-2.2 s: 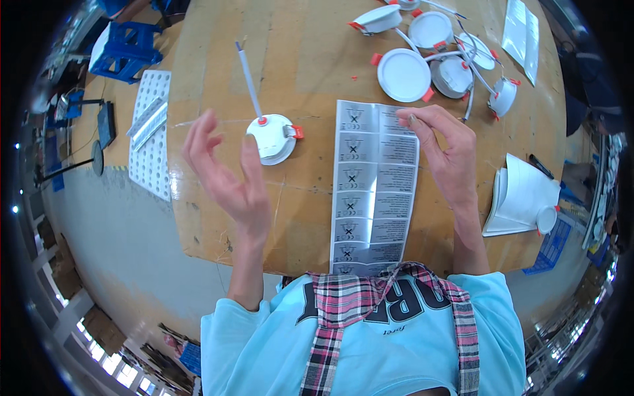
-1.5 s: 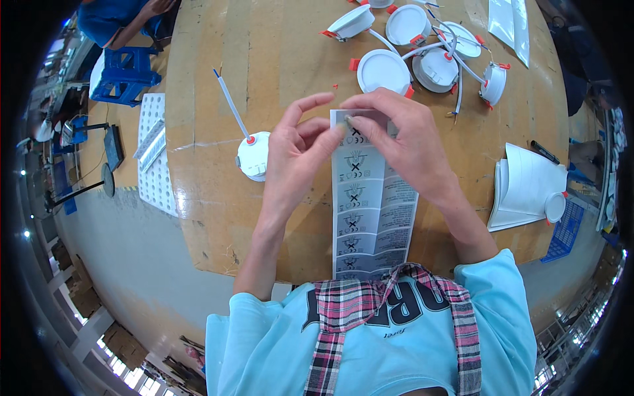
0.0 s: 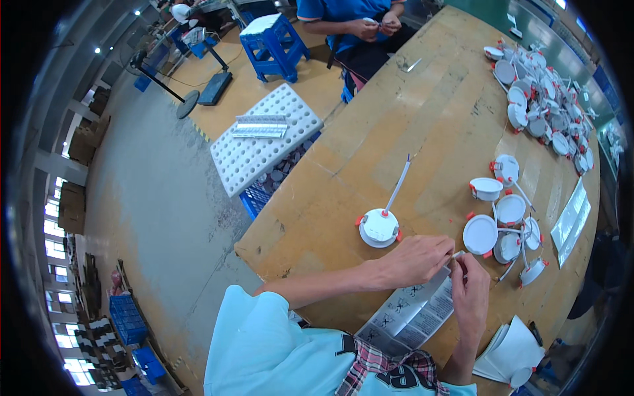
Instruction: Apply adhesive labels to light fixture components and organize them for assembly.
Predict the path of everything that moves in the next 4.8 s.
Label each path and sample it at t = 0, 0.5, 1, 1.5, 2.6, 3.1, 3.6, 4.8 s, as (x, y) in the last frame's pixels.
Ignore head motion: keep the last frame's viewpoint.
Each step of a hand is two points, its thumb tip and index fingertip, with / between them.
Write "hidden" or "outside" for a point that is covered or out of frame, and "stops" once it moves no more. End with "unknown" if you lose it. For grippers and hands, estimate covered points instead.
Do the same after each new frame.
white round downlight with cable and red clips: (378, 228) (378, 228) (378, 228) (378, 228) (378, 228) (378, 228) (421, 289) (438, 304)
long backing sheet of silver labels: (408, 310) (424, 302) (420, 305) (421, 294) (428, 315) stops
silver printed adhesive label: (443, 271) (465, 254) (460, 260) (480, 274) (456, 245) (450, 243) (482, 272) (473, 287)
left hand: (446, 260)/(444, 254) (445, 259)/(443, 256) (442, 250)/(439, 255) (433, 230)/(430, 229) (437, 253)/(431, 247) (404, 246)/(392, 207) (415, 303)/(426, 262) (458, 281)/(456, 276)
right hand: (457, 264)/(457, 265) (457, 265)/(456, 265) (455, 265)/(450, 264) (494, 284)/(488, 280) (454, 258)/(459, 248) (459, 252)/(461, 249) (494, 282)/(490, 274) (469, 296)/(470, 287)

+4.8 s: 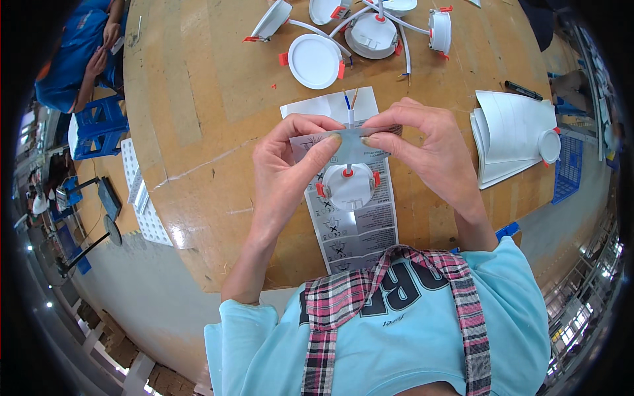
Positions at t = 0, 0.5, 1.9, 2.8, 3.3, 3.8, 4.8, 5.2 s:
white round downlight with cable and red clips: (349, 185) (349, 185) (349, 185) (349, 196) (348, 197) (351, 195) (361, 189) (365, 189)
silver printed adhesive label: (348, 145) (348, 144) (347, 137) (357, 136) (360, 140) (352, 141) (335, 148) (337, 147)
left hand: (336, 145)/(329, 141) (335, 142)/(329, 138) (331, 129)/(329, 125) (345, 131)/(347, 127) (355, 135)/(357, 130) (319, 171)/(305, 148) (361, 173)/(357, 160) (365, 174)/(358, 164)
right hand: (374, 143)/(368, 129) (373, 139)/(367, 125) (373, 133)/(364, 117) (383, 130)/(377, 112) (381, 146)/(375, 132) (383, 148)/(376, 135) (369, 152)/(366, 138) (367, 151)/(365, 135)

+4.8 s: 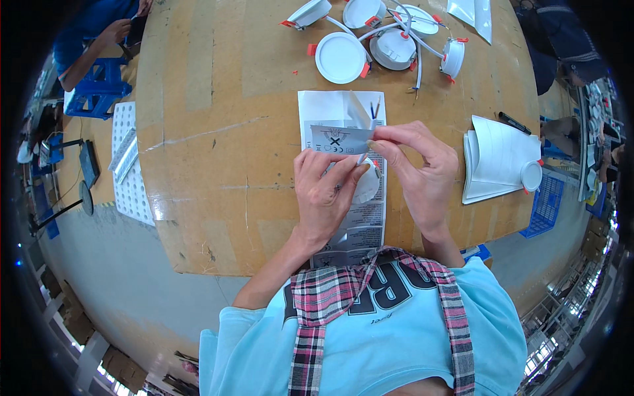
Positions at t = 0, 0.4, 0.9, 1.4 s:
right hand: (377, 146)/(377, 133) (375, 145)/(375, 131) (374, 142)/(375, 130) (364, 148)/(368, 135)

